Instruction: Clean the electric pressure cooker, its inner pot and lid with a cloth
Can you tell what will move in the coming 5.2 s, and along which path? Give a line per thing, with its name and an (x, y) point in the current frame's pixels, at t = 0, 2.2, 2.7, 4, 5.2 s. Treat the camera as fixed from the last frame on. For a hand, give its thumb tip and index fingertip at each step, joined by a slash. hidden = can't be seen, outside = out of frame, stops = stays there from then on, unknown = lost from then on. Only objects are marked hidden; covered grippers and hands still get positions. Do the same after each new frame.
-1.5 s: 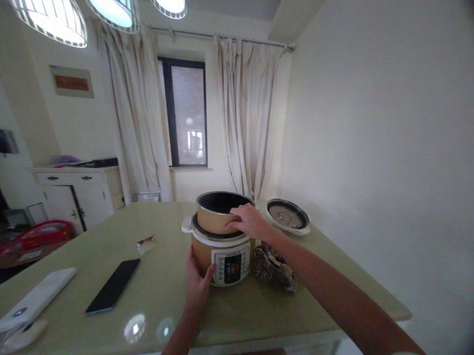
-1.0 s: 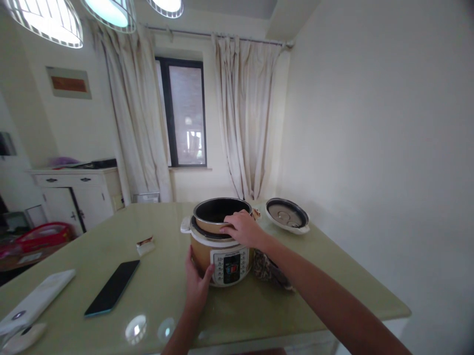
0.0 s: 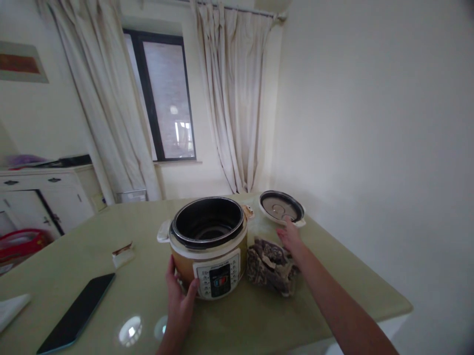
white and brown cooker lid: (281, 208) (229, 184) (209, 200) (204, 212) (206, 217)
left hand: (194, 273)/(171, 256) (211, 153)/(215, 154) (216, 177)/(214, 174) (207, 201)/(221, 198) (222, 199)/(217, 200)
right hand: (286, 215)/(283, 219) (278, 242)/(265, 242) (269, 270)/(265, 260) (273, 272)/(268, 266) (274, 272)/(269, 267)

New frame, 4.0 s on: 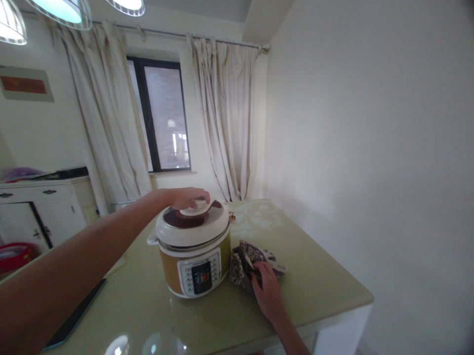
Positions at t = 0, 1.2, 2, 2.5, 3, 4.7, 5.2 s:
brown patterned cloth: (253, 264) (253, 264) (253, 264) (253, 264) (253, 264) (280, 252) (281, 256)
left hand: (194, 207)/(207, 205) (207, 205)/(203, 207) (209, 204)/(203, 203) stops
right hand: (255, 273)/(251, 268) (256, 273)/(252, 269) (256, 273)/(252, 270) (256, 274)/(252, 270) (256, 273)/(252, 271) (268, 261)/(271, 245) (207, 273)/(231, 245)

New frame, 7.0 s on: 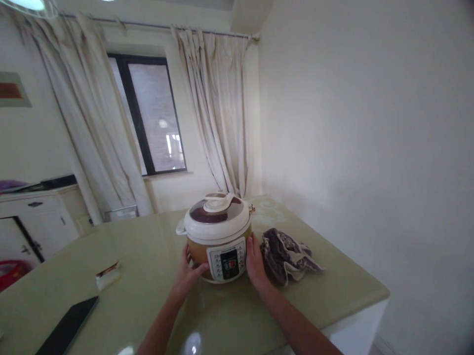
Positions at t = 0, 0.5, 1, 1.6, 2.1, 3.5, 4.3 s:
gold and white pressure cooker body: (220, 255) (247, 234) (248, 234) (247, 227) (247, 226) (238, 247) (234, 266)
white and brown cooker lid: (217, 214) (245, 202) (246, 203) (246, 198) (246, 197) (234, 211) (208, 241)
left hand: (206, 261)/(189, 240) (238, 236)/(221, 222) (236, 238)/(222, 230) (223, 259)/(222, 264) (223, 261)/(213, 279) (197, 217)/(197, 214) (203, 262)/(198, 250)

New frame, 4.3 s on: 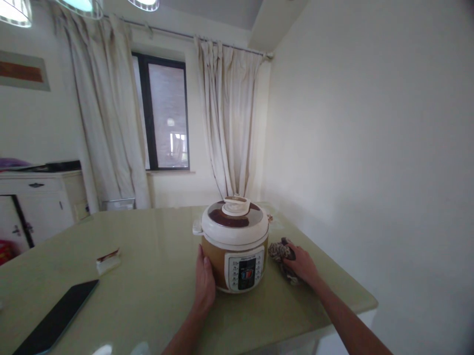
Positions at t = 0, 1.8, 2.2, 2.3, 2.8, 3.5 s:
gold and white pressure cooker body: (235, 263) (234, 262) (224, 272) (225, 270) (220, 272) (225, 270)
brown patterned cloth: (284, 257) (265, 213) (259, 219) (254, 216) (195, 228) (252, 218)
left hand: (205, 257)/(200, 245) (202, 255)/(198, 243) (185, 255)/(190, 243) (186, 257)/(191, 245) (186, 257)/(196, 247) (188, 257)/(192, 245)
right hand: (283, 256)/(285, 246) (258, 201)/(261, 207) (251, 209)/(253, 205) (251, 213)/(254, 207) (182, 228)/(193, 217) (248, 219)/(246, 209)

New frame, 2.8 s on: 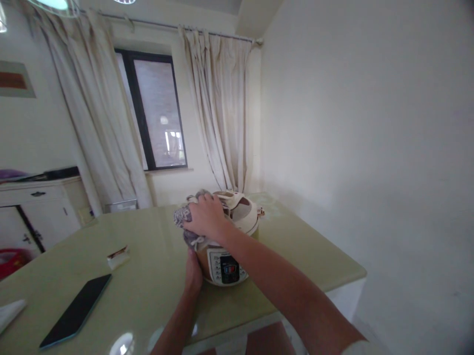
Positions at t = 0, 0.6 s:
brown patterned cloth: (194, 219) (246, 206)
right hand: (182, 221)/(192, 210) (245, 208)/(242, 199)

